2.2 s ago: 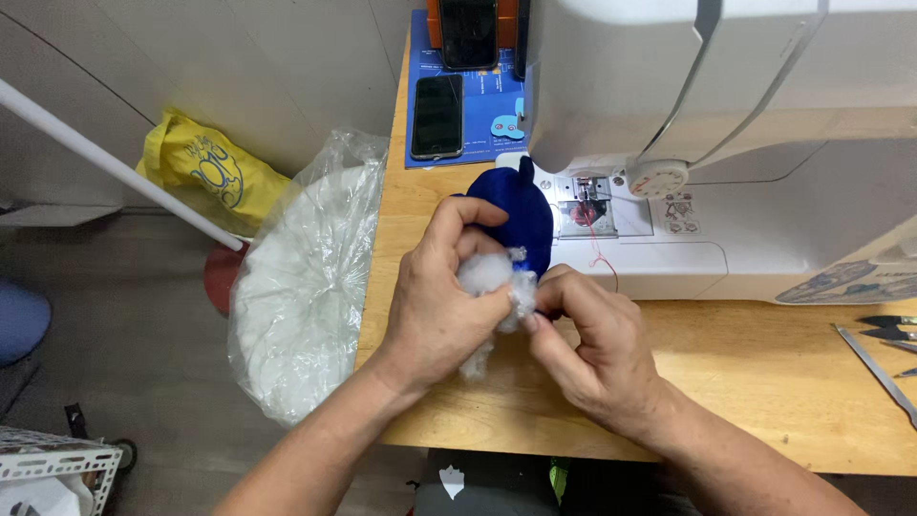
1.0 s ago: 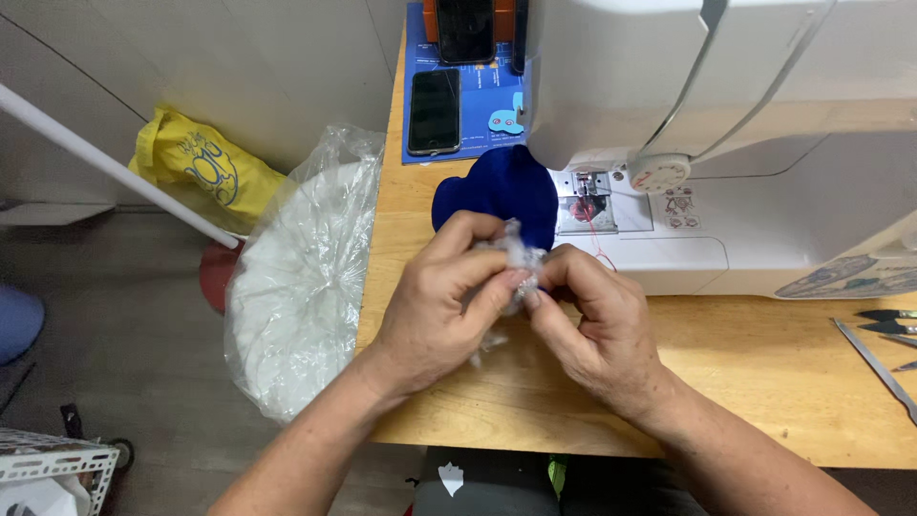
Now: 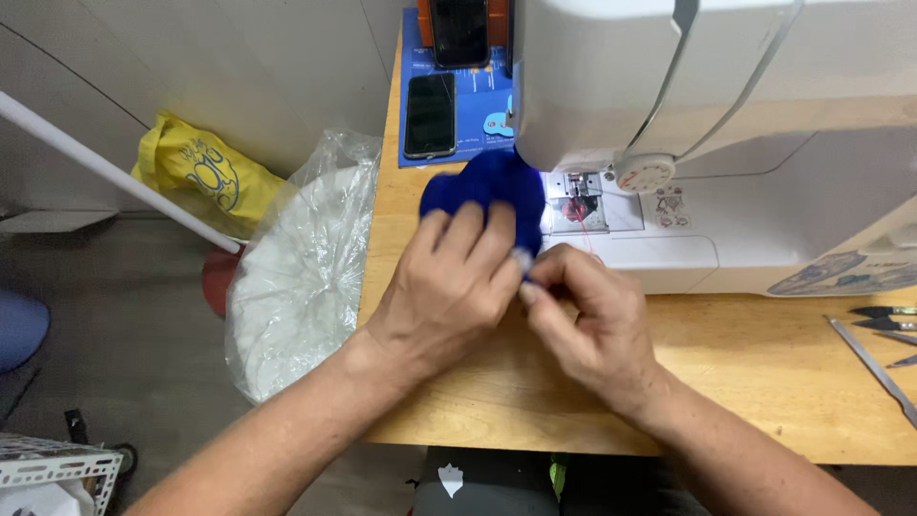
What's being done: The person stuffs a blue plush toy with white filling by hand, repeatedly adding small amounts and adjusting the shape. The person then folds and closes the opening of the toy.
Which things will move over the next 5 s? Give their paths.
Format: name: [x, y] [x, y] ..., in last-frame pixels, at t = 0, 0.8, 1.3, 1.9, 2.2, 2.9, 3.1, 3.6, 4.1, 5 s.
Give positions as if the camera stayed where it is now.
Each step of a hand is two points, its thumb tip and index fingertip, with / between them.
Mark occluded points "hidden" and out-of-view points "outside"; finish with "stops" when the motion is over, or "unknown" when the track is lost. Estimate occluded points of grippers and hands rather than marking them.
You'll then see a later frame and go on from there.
blue plush elephant toy: [494, 196] [497, 271] [499, 257] [486, 284] [521, 265] [513, 260] [540, 280] [539, 285] [538, 270] [500, 265]
clump of white stuffing: [520, 262] [500, 350] [493, 339] [462, 371] [464, 331] [456, 323] [495, 357] [488, 336] [463, 328] [521, 365]
left hand: [517, 251]/[501, 264] [505, 358]/[508, 348] [515, 333]/[507, 327] [492, 384]/[499, 363] [493, 337]/[526, 313] [498, 360]/[489, 328] [537, 384]/[519, 324] [511, 374]/[534, 322] [496, 380]/[479, 366] [516, 355]/[512, 335]
right hand: [531, 294]/[536, 307] [520, 267]/[515, 260] [531, 268]/[504, 238] [532, 348]/[545, 248] [567, 255]/[550, 200] [585, 325]/[588, 218] [561, 280]/[525, 224] [533, 313]/[520, 272] [569, 254]/[540, 234] [548, 356]/[556, 323]

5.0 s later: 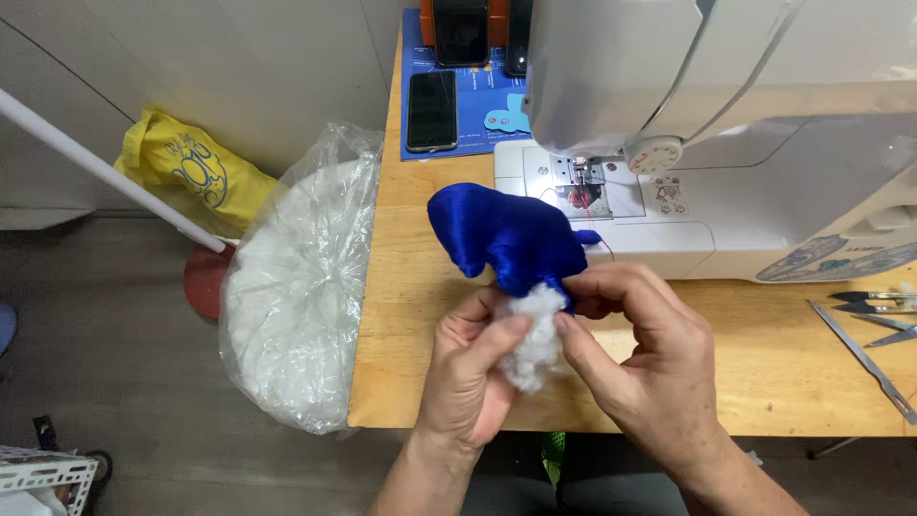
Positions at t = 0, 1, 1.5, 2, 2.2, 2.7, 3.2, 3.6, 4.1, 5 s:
blue plush elephant toy: [513, 239] [514, 206] [516, 201] [495, 202] [479, 207] [504, 205] [540, 247] [561, 226] [548, 206] [568, 241]
clump of white stuffing: [532, 337] [517, 322] [512, 302] [490, 289] [513, 293] [502, 295] [531, 369] [516, 323] [562, 310] [534, 315]
left hand: [527, 328]/[523, 309] [513, 274]/[498, 268] [519, 298]/[497, 273] [494, 282]/[478, 277] [508, 299]/[488, 282] [497, 309]/[516, 262] [525, 415]/[559, 318] [509, 323]/[476, 305] [529, 350]/[560, 316] [544, 372]/[545, 346]
right hand: [561, 324]/[569, 292] [536, 305]/[540, 316] [551, 298]/[559, 295] [531, 305]/[531, 303] [544, 286]/[552, 281] [526, 306]/[544, 309] [587, 306]/[607, 221] [573, 241]/[602, 179] [562, 251]/[561, 244] [598, 235]/[601, 193]

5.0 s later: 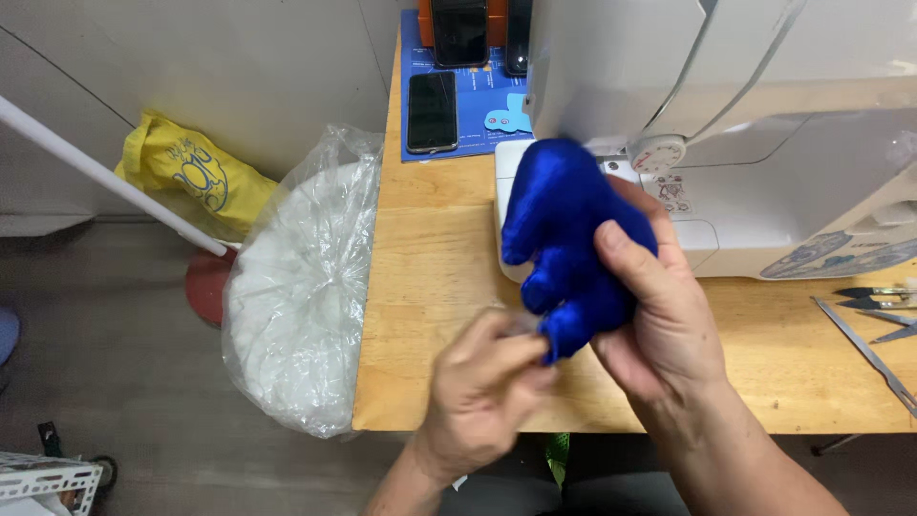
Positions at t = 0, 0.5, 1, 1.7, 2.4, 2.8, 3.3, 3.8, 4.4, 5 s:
blue plush elephant toy: [576, 244] [573, 230] [552, 244] [560, 251] [536, 268] [564, 264] [565, 267] [540, 264] [556, 238] [576, 266]
left hand: [553, 377]/[554, 351] [533, 345]/[520, 341] [556, 330]/[552, 320] [562, 363]/[573, 319] [545, 365]/[532, 311] [556, 369]/[543, 354] [585, 348]/[591, 328] [568, 333]/[556, 296] [562, 327]/[571, 312] [562, 350]/[560, 334]
right hand: [607, 238]/[609, 193] [573, 275]/[585, 218] [568, 279]/[547, 292] [580, 283]/[595, 213] [626, 258]/[611, 197] [607, 284]/[592, 217] [614, 306]/[594, 227] [569, 327]/[581, 232] [600, 272]/[592, 222] [614, 284]/[595, 214]

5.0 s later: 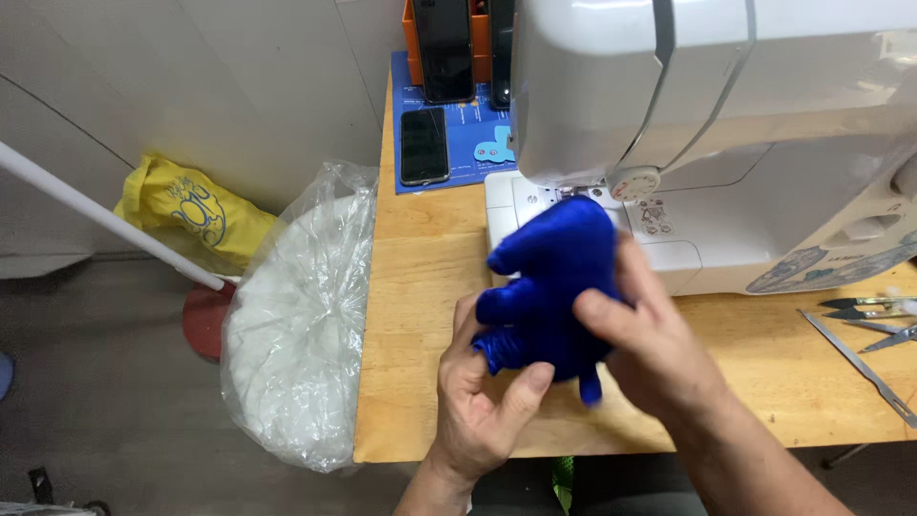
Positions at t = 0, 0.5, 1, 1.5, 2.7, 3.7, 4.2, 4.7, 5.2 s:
blue plush elephant toy: [555, 291] [574, 302] [568, 292] [579, 312] [536, 321] [523, 330] [532, 321] [550, 313] [546, 335]
left hand: [545, 373]/[544, 357] [595, 404]/[562, 391] [553, 362]/[548, 393] [558, 389]/[571, 374] [533, 378]/[487, 291] [512, 378]/[487, 290] [501, 358]/[485, 275] [504, 355]/[479, 277] [510, 372]/[519, 317]
right hand: [591, 307]/[572, 240] [578, 262]/[549, 250] [550, 326]/[545, 254] [585, 292]/[579, 218] [608, 359]/[595, 255] [588, 395]/[600, 252] [591, 363]/[567, 263] [590, 361]/[593, 273] [561, 383]/[556, 304]

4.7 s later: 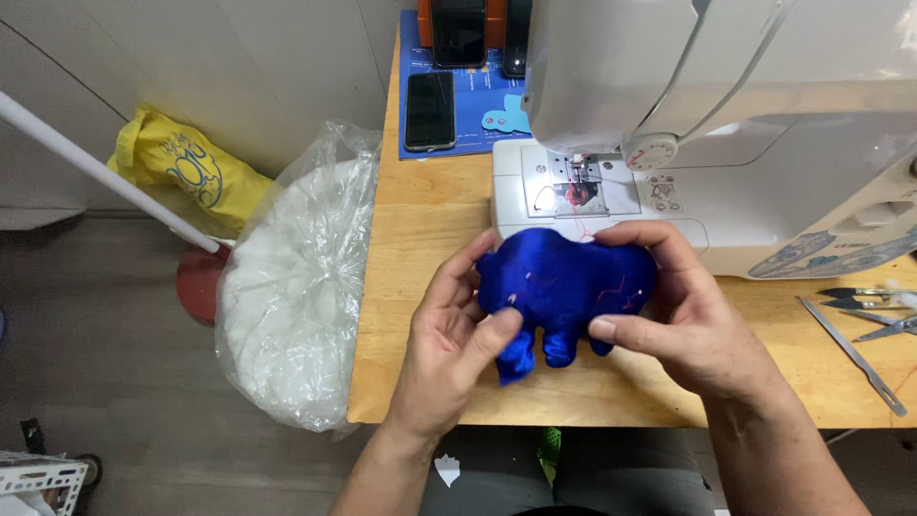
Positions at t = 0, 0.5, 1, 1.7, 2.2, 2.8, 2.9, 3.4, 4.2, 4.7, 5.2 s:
blue plush elephant toy: [562, 284] [555, 307] [576, 331] [565, 301] [570, 278] [552, 296] [553, 296] [496, 314] [475, 298] [465, 300] [466, 297]
left hand: [514, 321]/[491, 244] [516, 341]/[530, 285] [566, 348]/[557, 323] [509, 301]/[513, 276] [524, 327]/[510, 290] [487, 282]/[489, 274] [478, 275]/[482, 280] [464, 323]/[437, 298] [462, 342]/[448, 334] [310, 364]/[314, 356] [340, 308]/[340, 298]
right hand: [597, 334]/[607, 247] [566, 356]/[566, 276] [543, 383]/[538, 307] [566, 334]/[573, 276] [576, 312]/[583, 243] [557, 335]/[568, 262] [559, 336]/[568, 266] [537, 323]/[563, 276] [469, 331]/[487, 334] [464, 331]/[468, 327] [463, 331]/[468, 326]

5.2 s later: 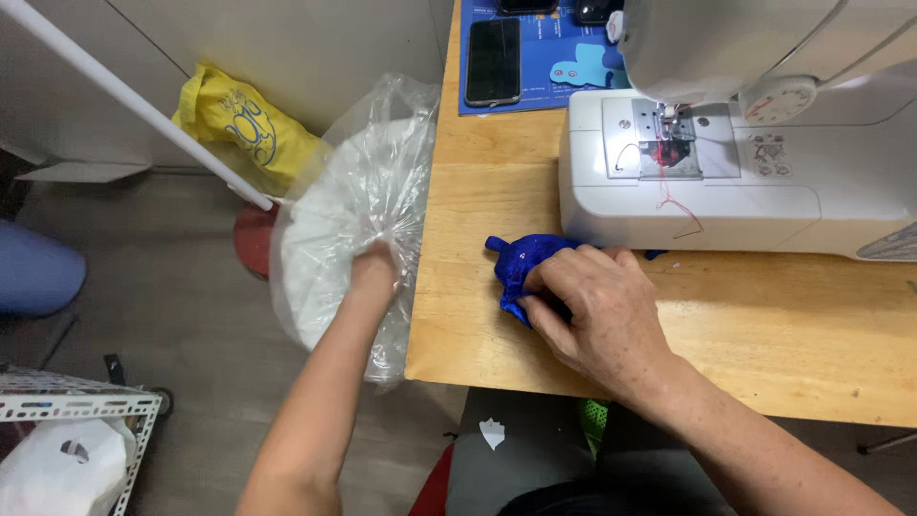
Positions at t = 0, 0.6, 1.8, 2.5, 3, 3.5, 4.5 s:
blue plush elephant toy: [530, 268] [545, 262] [543, 269] [543, 276] [547, 255] stops
clump of white stuffing: hidden hidden hidden [328, 307] [513, 328] [513, 328] [518, 313]
left hand: [389, 273]/[388, 262] [376, 268]/[379, 260] [424, 266]/[402, 233] [341, 324]/[322, 279] [547, 371]/[526, 303] [537, 327]/[512, 292] [523, 307]/[506, 251]
right hand: [525, 304]/[531, 299] [540, 308]/[544, 302] [542, 300]/[542, 292] [542, 305]/[541, 298] [543, 295]/[550, 293] [536, 303]/[532, 306] [552, 291]/[547, 295]

